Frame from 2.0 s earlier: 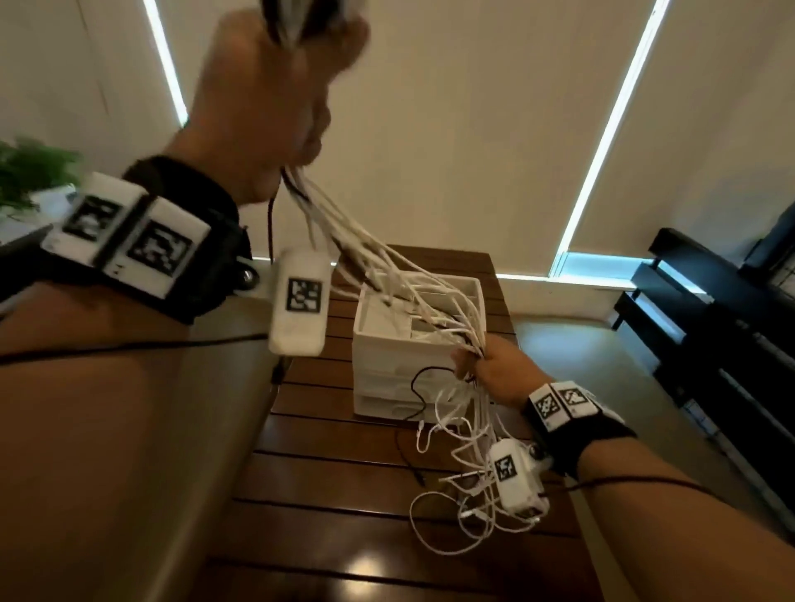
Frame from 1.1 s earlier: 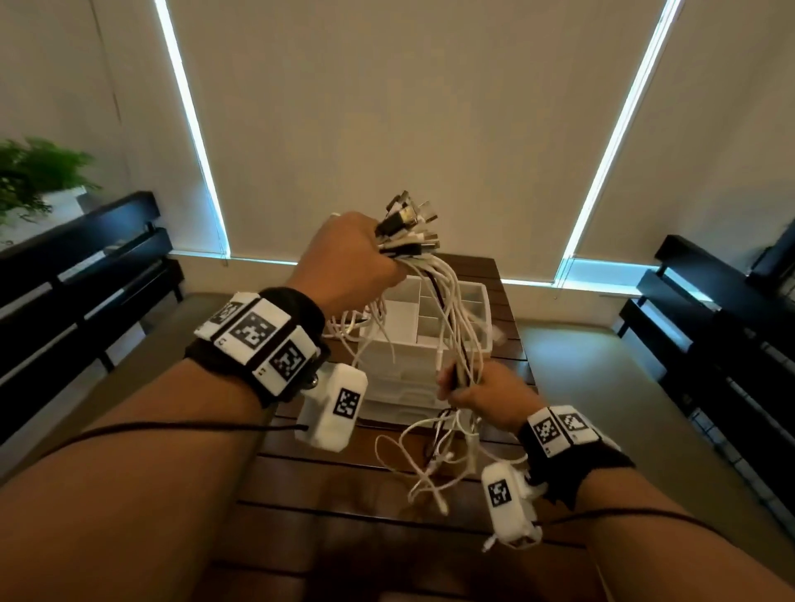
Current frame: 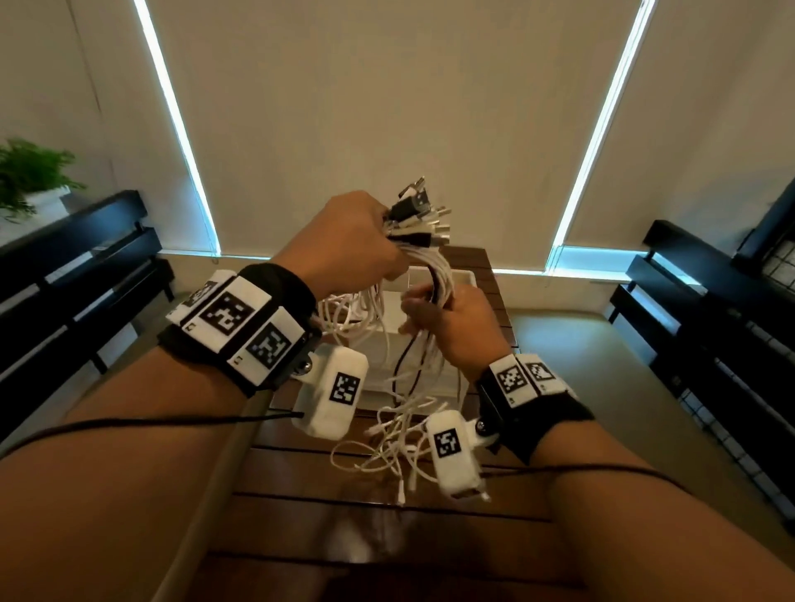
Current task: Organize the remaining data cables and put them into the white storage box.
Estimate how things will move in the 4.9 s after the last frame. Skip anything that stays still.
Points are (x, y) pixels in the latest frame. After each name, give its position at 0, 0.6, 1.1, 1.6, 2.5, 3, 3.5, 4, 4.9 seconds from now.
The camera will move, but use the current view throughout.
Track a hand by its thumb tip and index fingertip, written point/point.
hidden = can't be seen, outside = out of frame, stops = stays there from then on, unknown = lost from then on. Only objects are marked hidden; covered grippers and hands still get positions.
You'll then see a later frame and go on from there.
bundle of white and black data cables: (422, 335) (417, 258) (414, 247) (413, 367) (392, 417) (385, 376) (405, 415) (405, 405) (418, 424)
left hand: (402, 259)/(390, 259) (367, 181)/(358, 171) (358, 172)/(351, 166) (426, 335)/(421, 321) (411, 289)/(402, 312) (418, 298)/(403, 326) (419, 332)/(408, 341) (420, 341)/(425, 356) (417, 361)/(424, 372)
right hand: (403, 306)/(404, 302) (416, 395)/(424, 417) (442, 442)/(454, 428) (415, 336)/(422, 299) (408, 397)/(399, 332) (354, 387)/(360, 389) (408, 337)/(408, 250) (358, 337)/(362, 237) (369, 315)/(351, 295)

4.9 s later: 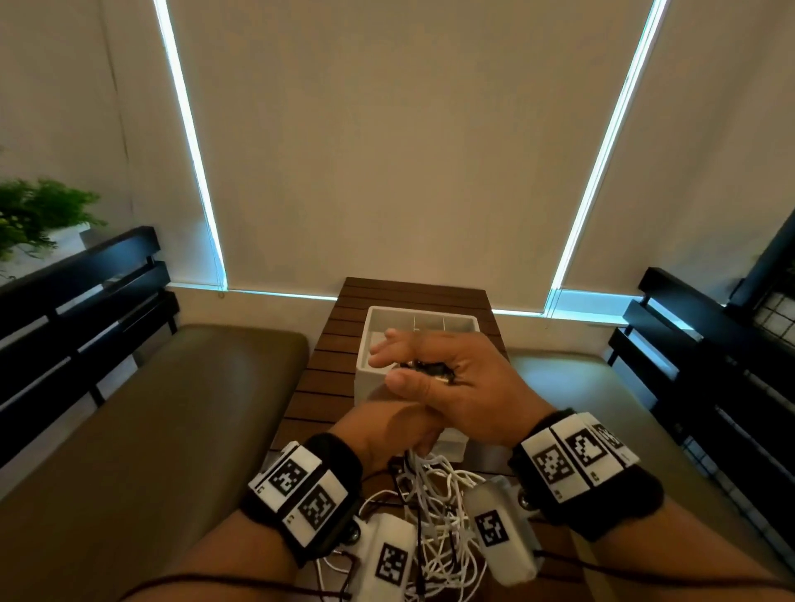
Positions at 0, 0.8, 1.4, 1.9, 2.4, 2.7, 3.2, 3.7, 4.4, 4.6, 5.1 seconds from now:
bundle of white and black data cables: (429, 478) (436, 493) (438, 485) (439, 487) (444, 497) (434, 482) (436, 484) (436, 497) (434, 433) (437, 435) (420, 411)
left hand: (427, 412)/(436, 425) (443, 414)/(448, 401) (453, 409)/(456, 411) (459, 425)/(465, 415) (444, 443)/(438, 403) (462, 403)/(452, 389) (447, 403)/(451, 411) (452, 408)/(459, 397) (454, 341)/(436, 365) (430, 323)/(406, 357) (416, 318)/(389, 340)
right hand: (389, 373)/(371, 352) (413, 398)/(413, 361) (414, 395)/(411, 378) (411, 391)/(415, 380) (376, 399)/(363, 357) (408, 436)/(411, 317) (401, 399)/(400, 315) (389, 422)/(391, 339) (405, 415)/(403, 406) (400, 422)/(413, 423) (385, 424)/(398, 425)

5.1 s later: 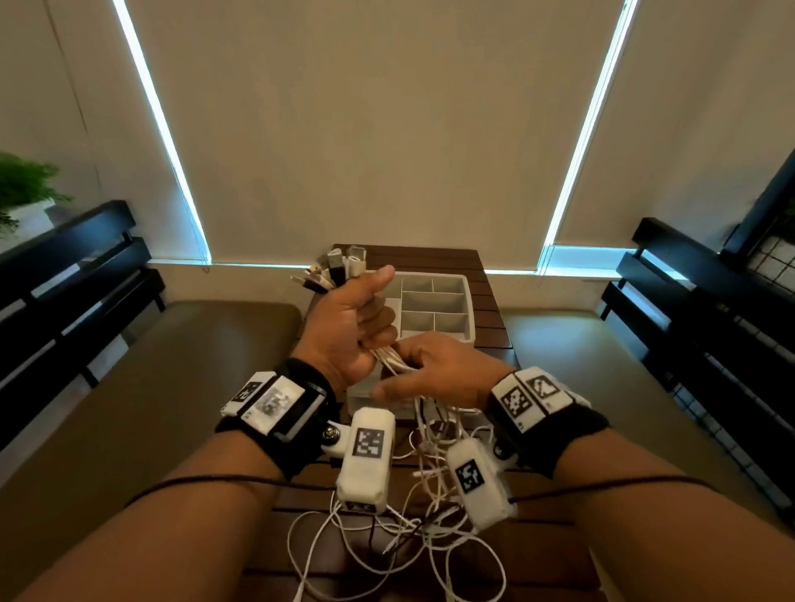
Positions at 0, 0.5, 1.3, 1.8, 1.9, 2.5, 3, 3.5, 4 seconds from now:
bundle of white and black data cables: (404, 372) (396, 373) (413, 377) (425, 381) (429, 375) (429, 377) (449, 357) (452, 366) (451, 370)
left hand: (395, 275)/(367, 300) (381, 281)/(367, 302) (433, 348)/(433, 341) (428, 389)/(442, 359) (422, 389)/(432, 364) (429, 335)/(435, 342) (468, 344)/(470, 343) (470, 362)/(475, 379) (464, 358)/(474, 371)
right hand: (368, 388)/(383, 388) (373, 385)/(381, 383) (417, 343)/(416, 342) (428, 352)/(414, 332) (437, 347)/(430, 331) (434, 352)/(433, 306) (416, 415)/(408, 399) (402, 422)/(397, 401) (402, 444)/(408, 440)

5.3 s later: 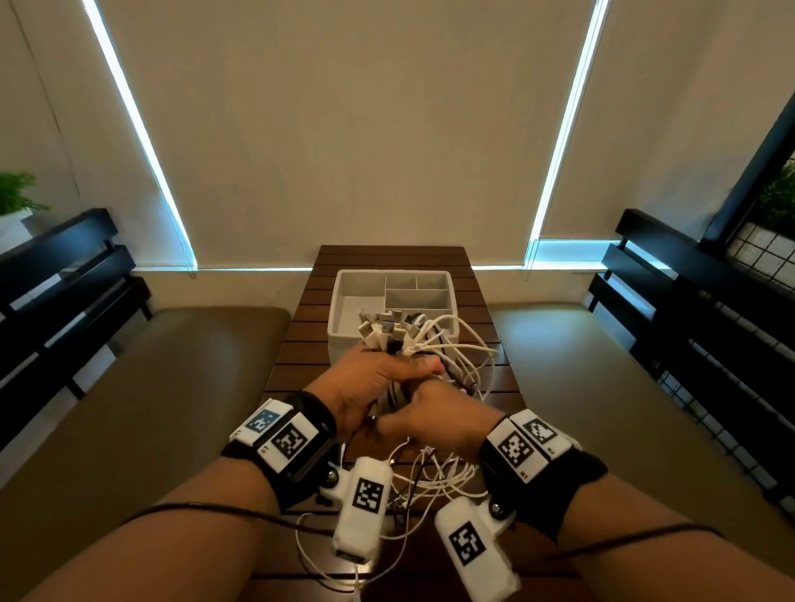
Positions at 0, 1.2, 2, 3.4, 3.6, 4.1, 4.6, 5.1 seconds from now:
bundle of white and black data cables: (422, 360) (413, 377) (407, 382) (423, 399) (422, 400) (413, 381) (414, 383) (406, 369)
left hand: (430, 364)/(435, 359) (410, 387)/(414, 370) (419, 335)/(418, 349) (451, 360)/(455, 345) (446, 367)/(448, 352) (437, 336)/(431, 342) (431, 332)/(451, 348) (426, 345)/(441, 321)
right hand: (376, 431)/(374, 408) (412, 381)/(405, 363) (429, 334)/(422, 357) (437, 304)/(400, 324) (407, 353)/(396, 339) (402, 417)/(387, 385) (400, 423)/(396, 411) (403, 424)/(424, 413)

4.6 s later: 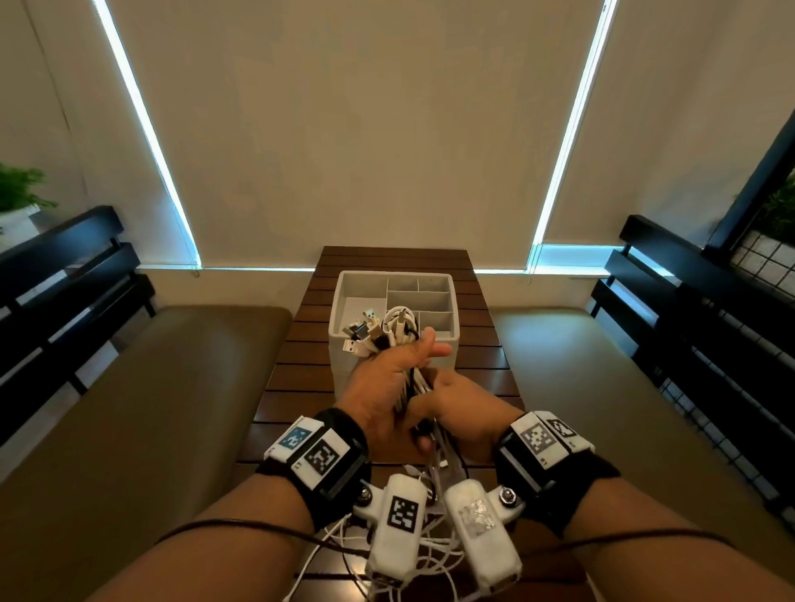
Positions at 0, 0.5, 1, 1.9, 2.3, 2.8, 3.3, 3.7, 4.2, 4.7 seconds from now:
bundle of white and black data cables: (412, 385) (405, 370) (413, 364) (411, 354) (417, 361) (395, 335) (402, 372) (394, 394) (399, 407) (416, 393)
left hand: (430, 334)/(450, 350) (425, 346)/(441, 324) (451, 353)/(434, 364) (442, 331)/(451, 350) (447, 332)/(452, 352) (441, 332)/(437, 347) (402, 304)/(401, 322) (405, 315)/(397, 335) (427, 346)/(415, 356) (453, 390)/(458, 382)
right hand: (398, 424)/(395, 412) (401, 425)/(422, 415) (407, 428)/(409, 407) (409, 409)/(404, 401) (413, 419)/(409, 414) (405, 385)/(407, 383) (411, 418)/(408, 405) (427, 434)/(432, 425) (437, 418)/(454, 421) (436, 399)/(434, 405)

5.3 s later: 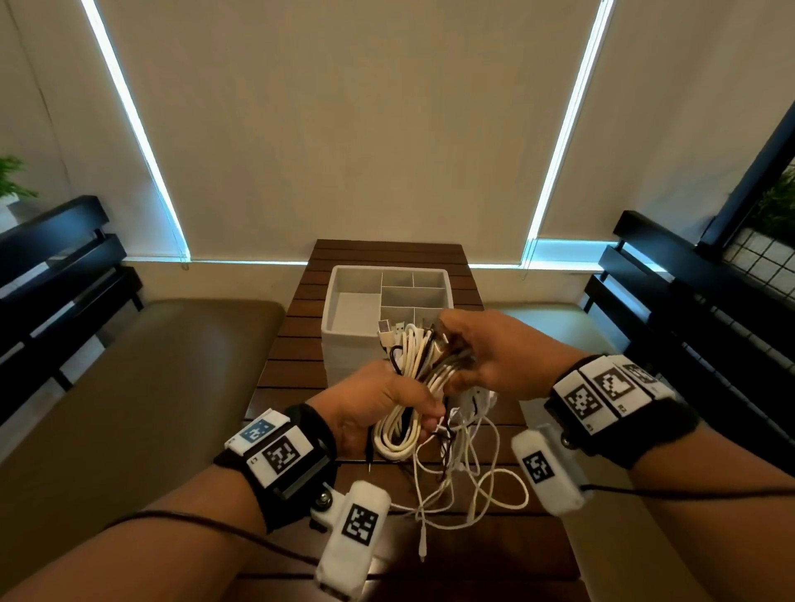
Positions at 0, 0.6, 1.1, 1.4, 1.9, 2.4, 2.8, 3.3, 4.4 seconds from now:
bundle of white and black data cables: (412, 391) (399, 374) (410, 367) (415, 368) (414, 367) (409, 373) (398, 384) (395, 393) (386, 380)
left hand: (439, 414)/(442, 410) (434, 360)/(437, 374) (449, 376)/(451, 380) (457, 378)/(454, 383) (458, 374)/(455, 378) (450, 372)/(438, 385) (434, 375)/(438, 371) (429, 393)/(432, 384) (417, 366)/(414, 374)
right hand: (443, 383)/(433, 352) (404, 416)/(416, 411) (390, 432)/(371, 398) (396, 432)/(386, 393) (390, 421)/(387, 408) (389, 438)/(393, 423) (381, 440)/(389, 401) (419, 373)/(413, 334) (425, 352)/(431, 376)

